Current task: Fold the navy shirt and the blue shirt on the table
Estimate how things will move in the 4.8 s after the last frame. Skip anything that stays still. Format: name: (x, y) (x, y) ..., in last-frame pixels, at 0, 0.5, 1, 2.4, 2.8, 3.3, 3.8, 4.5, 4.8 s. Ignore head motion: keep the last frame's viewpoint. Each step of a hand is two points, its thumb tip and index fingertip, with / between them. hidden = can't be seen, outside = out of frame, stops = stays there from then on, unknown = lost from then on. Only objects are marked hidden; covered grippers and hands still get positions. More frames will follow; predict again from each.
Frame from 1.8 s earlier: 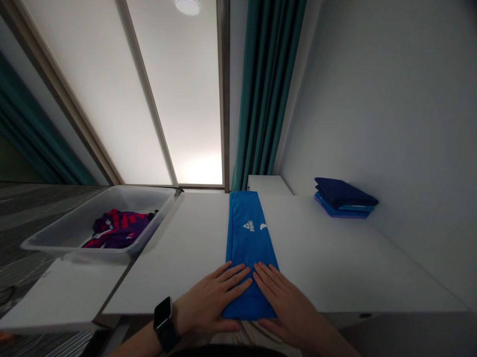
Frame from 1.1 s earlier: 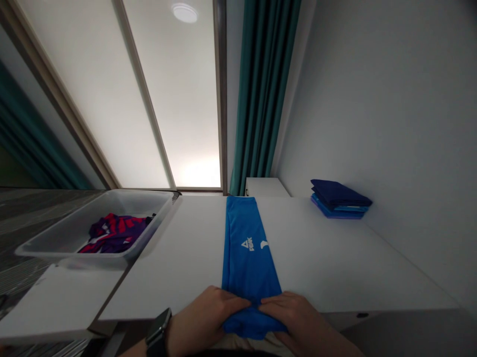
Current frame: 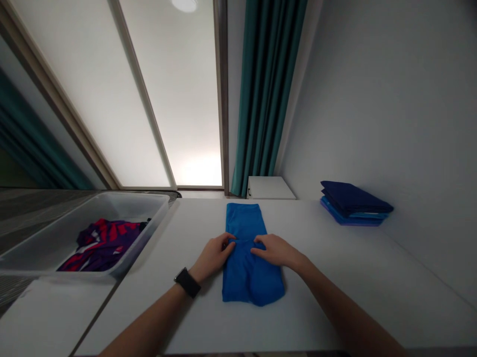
left hand: (235, 242)/(236, 240) (218, 241)/(221, 243) (233, 280)/(240, 271) (253, 280)/(258, 253) (261, 279)/(261, 251) (259, 278)/(262, 250) (271, 257)/(275, 242) (268, 274)/(268, 246) (267, 289)/(266, 254)
right hand: (252, 250)/(253, 244) (242, 248)/(243, 241) (241, 243)/(241, 245) (265, 234)/(261, 231) (274, 249)/(269, 240) (271, 246)/(266, 235) (280, 269)/(275, 258) (278, 278)/(269, 272) (279, 280)/(269, 272)

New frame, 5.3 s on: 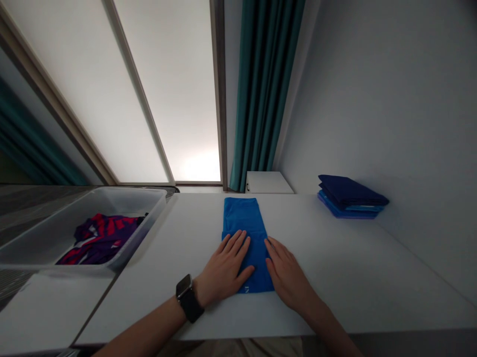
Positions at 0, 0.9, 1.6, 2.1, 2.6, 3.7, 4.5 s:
left hand: (254, 270)/(254, 240) (246, 272)/(247, 242) (220, 235)/(225, 229) (219, 236)/(228, 230) (221, 234)/(228, 230) (240, 265)/(244, 240) (245, 304)/(248, 288)
right hand: (268, 258)/(262, 242) (254, 261)/(252, 240) (257, 228)/(255, 229) (262, 231)/(260, 234) (266, 229)/(262, 228) (246, 248)/(247, 231) (259, 291)/(256, 285)

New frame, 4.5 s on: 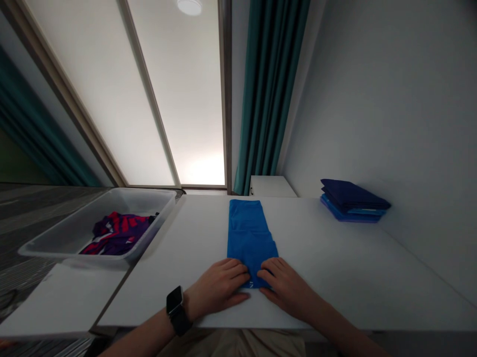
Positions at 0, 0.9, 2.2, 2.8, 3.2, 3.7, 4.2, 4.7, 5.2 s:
blue shirt with white print: (250, 246) (250, 242) stops
left hand: (249, 295)/(252, 281) (242, 277)/(248, 270) (229, 268)/(230, 248) (228, 243)/(229, 230) (227, 241)/(230, 230) (228, 240)/(230, 233) (231, 210)/(229, 218) (230, 209)/(229, 217) (224, 215)/(232, 214)
right hand: (262, 285)/(259, 279) (263, 274)/(252, 267) (248, 228)/(249, 234) (245, 217)/(247, 221) (243, 214)/(245, 218) (244, 210)/(249, 216) stops

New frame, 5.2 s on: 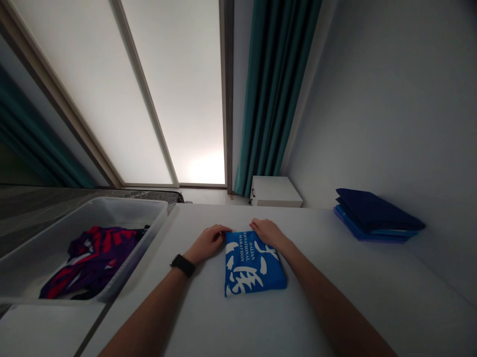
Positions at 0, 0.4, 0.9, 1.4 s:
left hand: (224, 235)/(234, 233) (227, 234)/(232, 234) (226, 234)/(230, 236) (235, 237)/(240, 225)
right hand: (251, 223)/(254, 229) (253, 223)/(252, 227) (236, 262)/(239, 239) (246, 257)/(244, 238)

